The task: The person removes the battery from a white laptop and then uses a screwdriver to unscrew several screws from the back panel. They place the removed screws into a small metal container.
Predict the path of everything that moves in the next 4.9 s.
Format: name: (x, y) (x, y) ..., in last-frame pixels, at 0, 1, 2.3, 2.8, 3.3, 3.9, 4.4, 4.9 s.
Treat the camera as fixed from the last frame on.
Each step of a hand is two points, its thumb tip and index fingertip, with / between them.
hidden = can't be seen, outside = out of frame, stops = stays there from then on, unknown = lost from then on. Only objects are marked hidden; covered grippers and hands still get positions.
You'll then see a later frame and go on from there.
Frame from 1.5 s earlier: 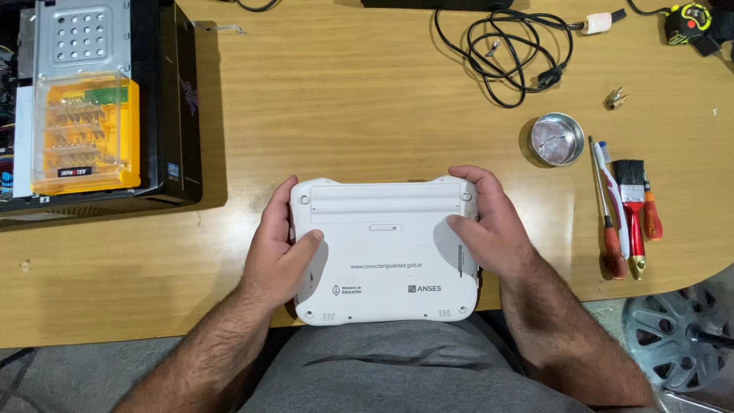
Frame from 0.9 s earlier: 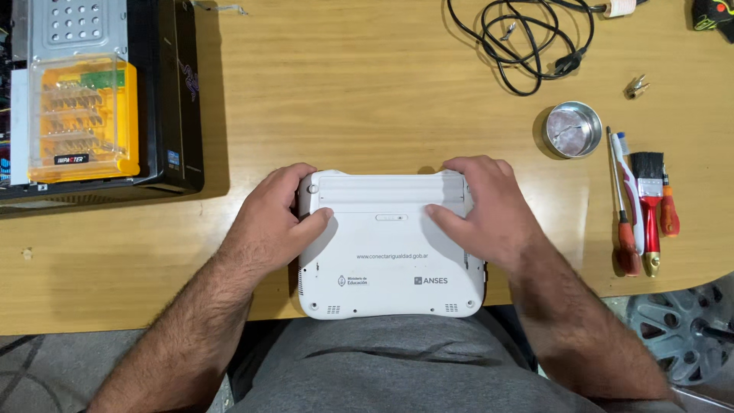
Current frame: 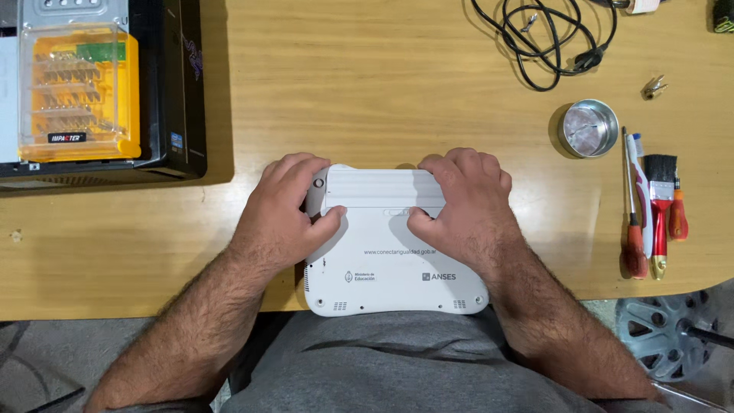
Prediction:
laptop battery: (388, 188) (398, 187) (394, 182) (166, 219) (131, 209) (128, 203) (137, 206) (137, 206)
red and orange bit screwdriver: (678, 211) (678, 211) (678, 211) (678, 211) (678, 211) (684, 212) (689, 212) outside
small metal screwdriver bit: hidden hidden hidden hidden hidden hidden (681, 173) (729, 136)
left hand: (337, 208)/(329, 161) (349, 201)/(350, 184) (366, 208)/(375, 182) (161, 248)/(152, 209) (129, 235)/(130, 196) (199, 240)/(199, 223) (385, 233)/(393, 230) (367, 179)/(369, 163)
right hand: (416, 213)/(425, 170) (455, 206)/(452, 187) (451, 192)/(452, 164) (475, 166)/(477, 154) (479, 163)/(483, 160) (651, 230)/(651, 246) (683, 231)/(684, 226) (728, 207)/outside

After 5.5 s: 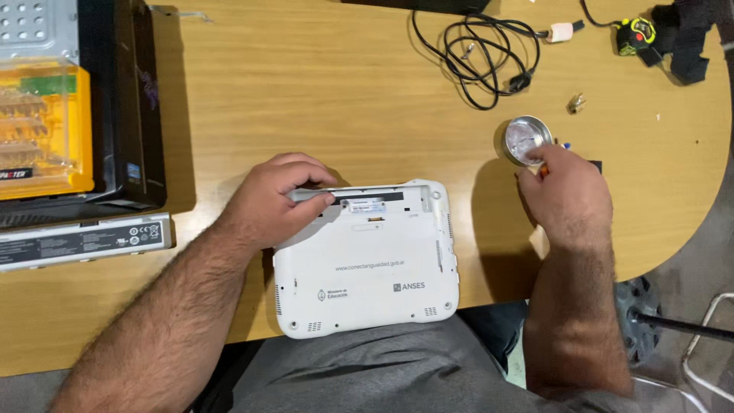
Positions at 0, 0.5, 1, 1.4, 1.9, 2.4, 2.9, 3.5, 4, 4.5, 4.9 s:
red and orange bit screwdriver: (544, 171) (495, 165) (491, 149) (487, 130) (448, 170) (410, 192) (443, 186) (440, 190) (442, 189) (443, 191) (443, 185)
small round metal container: (528, 140) (469, 130) (357, 136) stops
small metal screwdriver bit: hidden hidden hidden hidden hidden (383, 196) (422, 189) stops
left hand: (329, 196)/(337, 184) (328, 190)/(332, 183) (323, 188)/(327, 179) (323, 187)/(325, 178) (318, 174)/(334, 169) (310, 173)/(327, 177) (318, 176)/(329, 179) (322, 176)/(329, 178) stops
right hand: (530, 174)/(530, 158) (478, 162)/(476, 157) (380, 160)/(380, 155) (462, 135)/(476, 123) (435, 185)/(439, 165) (404, 200)/(408, 182) (435, 192)/(435, 184) (434, 191)/(429, 190) (430, 195)/(431, 191) (444, 192)/(429, 191) (440, 193)/(460, 179)

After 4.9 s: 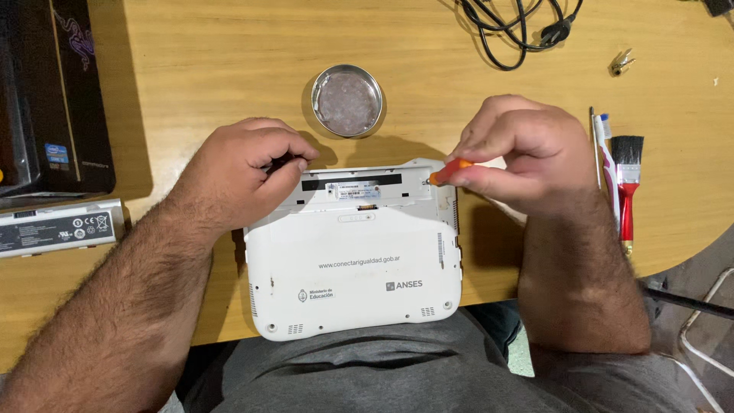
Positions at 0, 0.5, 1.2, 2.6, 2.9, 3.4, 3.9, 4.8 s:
red and orange bit screwdriver: (452, 170) (458, 148) (446, 178) (391, 188) (393, 184) (400, 183) (395, 182) hidden
yellow screwdriver bit case with clear lid: outside outside outside outside outside outside outside (84, 111)
small metal screwdriver bit: (425, 182) (428, 181) hidden hidden (372, 187) (373, 187) hidden hidden
left hand: (302, 160)/(315, 157) (301, 162)/(316, 156) (302, 164)/(317, 156) (305, 165)/(321, 163) (306, 165)/(321, 163) (306, 166)/(322, 160) (314, 170)/(330, 159) (131, 191)/(22, 100)
right hand: (448, 181)/(473, 164) (476, 156)/(445, 172) (444, 195)/(469, 187) (400, 203)/(401, 189) (402, 194)/(400, 182) (402, 194)/(409, 173) (405, 191)/(400, 178) (519, 137)/(533, 137)

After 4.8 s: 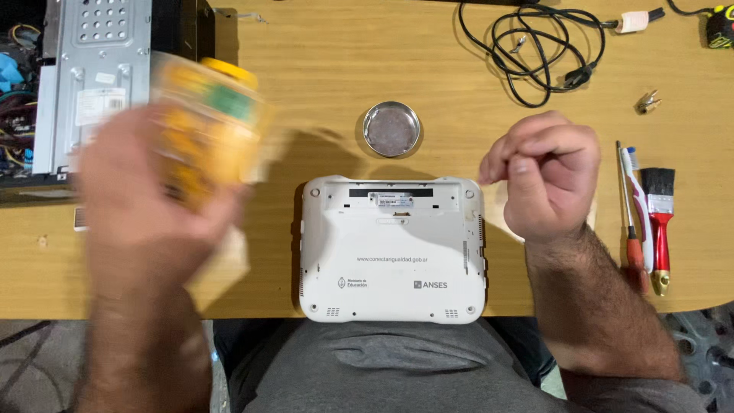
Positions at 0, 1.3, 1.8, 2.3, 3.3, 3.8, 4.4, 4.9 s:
red and orange bit screwdriver: hidden (457, 213) (447, 230) (462, 226) (468, 200) (455, 220) (482, 197) (443, 226)
yellow screwdriver bit case with clear lid: (204, 128) (397, 242) (398, 245) (398, 249) (391, 240) stops
small metal screwdriver bit: hidden hidden hidden hidden hidden (400, 234) (391, 202) (401, 221)
left hand: (235, 174)/(188, 112) (393, 305)/(392, 202) (386, 302)/(391, 210) (375, 318)/(403, 247) (375, 372)/(367, 365) (404, 245)/(406, 218) (388, 200)/(386, 198) (398, 215)/(398, 216)
right hand: (520, 151)/(531, 150) (449, 257)/(413, 199) (441, 308)/(412, 190) (452, 298)/(417, 203) (453, 205)/(435, 187) (467, 226)/(472, 200) (479, 190)/(515, 180) (405, 228)/(408, 227)

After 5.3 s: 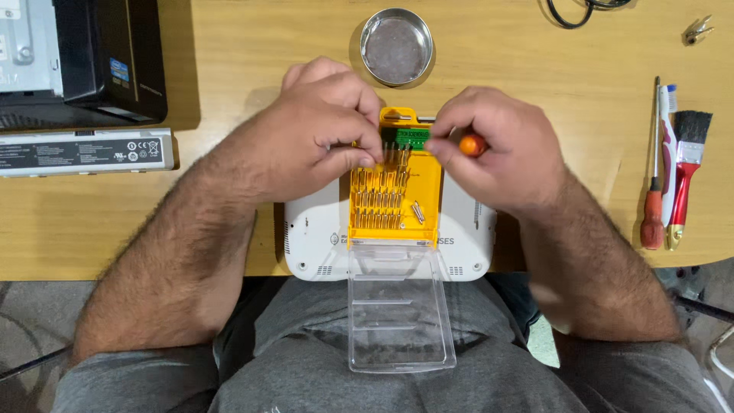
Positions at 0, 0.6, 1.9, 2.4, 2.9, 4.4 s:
red and orange bit screwdriver: (471, 145) (458, 147) (444, 203) (442, 208) (440, 213) (477, 199)
left hand: (377, 160)/(376, 162) (378, 159)/(372, 164) (375, 141)/(383, 133) (374, 139)/(385, 134) (378, 141)/(386, 134) (419, 204)/(410, 205)
right hand: (427, 143)/(435, 134) (444, 155)/(423, 128) (430, 214)/(425, 199) (424, 217)/(423, 203) (424, 216)/(436, 211) (427, 204)/(426, 192)

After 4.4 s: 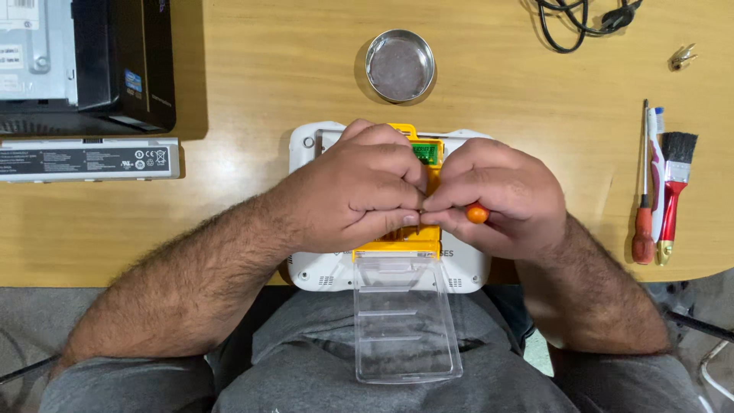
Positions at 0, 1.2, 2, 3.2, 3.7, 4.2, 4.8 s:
red and orange bit screwdriver: (476, 213) (558, 193) (480, 190) (508, 147) (499, 150) (503, 146) (500, 142)
small metal screwdriver bit: (420, 211) hidden (405, 178) (474, 154) stops
left hand: (421, 217)/(412, 218) (413, 181)/(411, 172) (408, 187)/(393, 177) (374, 112)/(379, 116) (374, 114)/(377, 121) stops
right hand: (429, 217)/(427, 205) (618, 204)/(566, 173) (473, 218)/(481, 187) (492, 151)/(507, 127) (508, 160)/(495, 132) (504, 146)/(524, 136) (532, 126)/(506, 126)

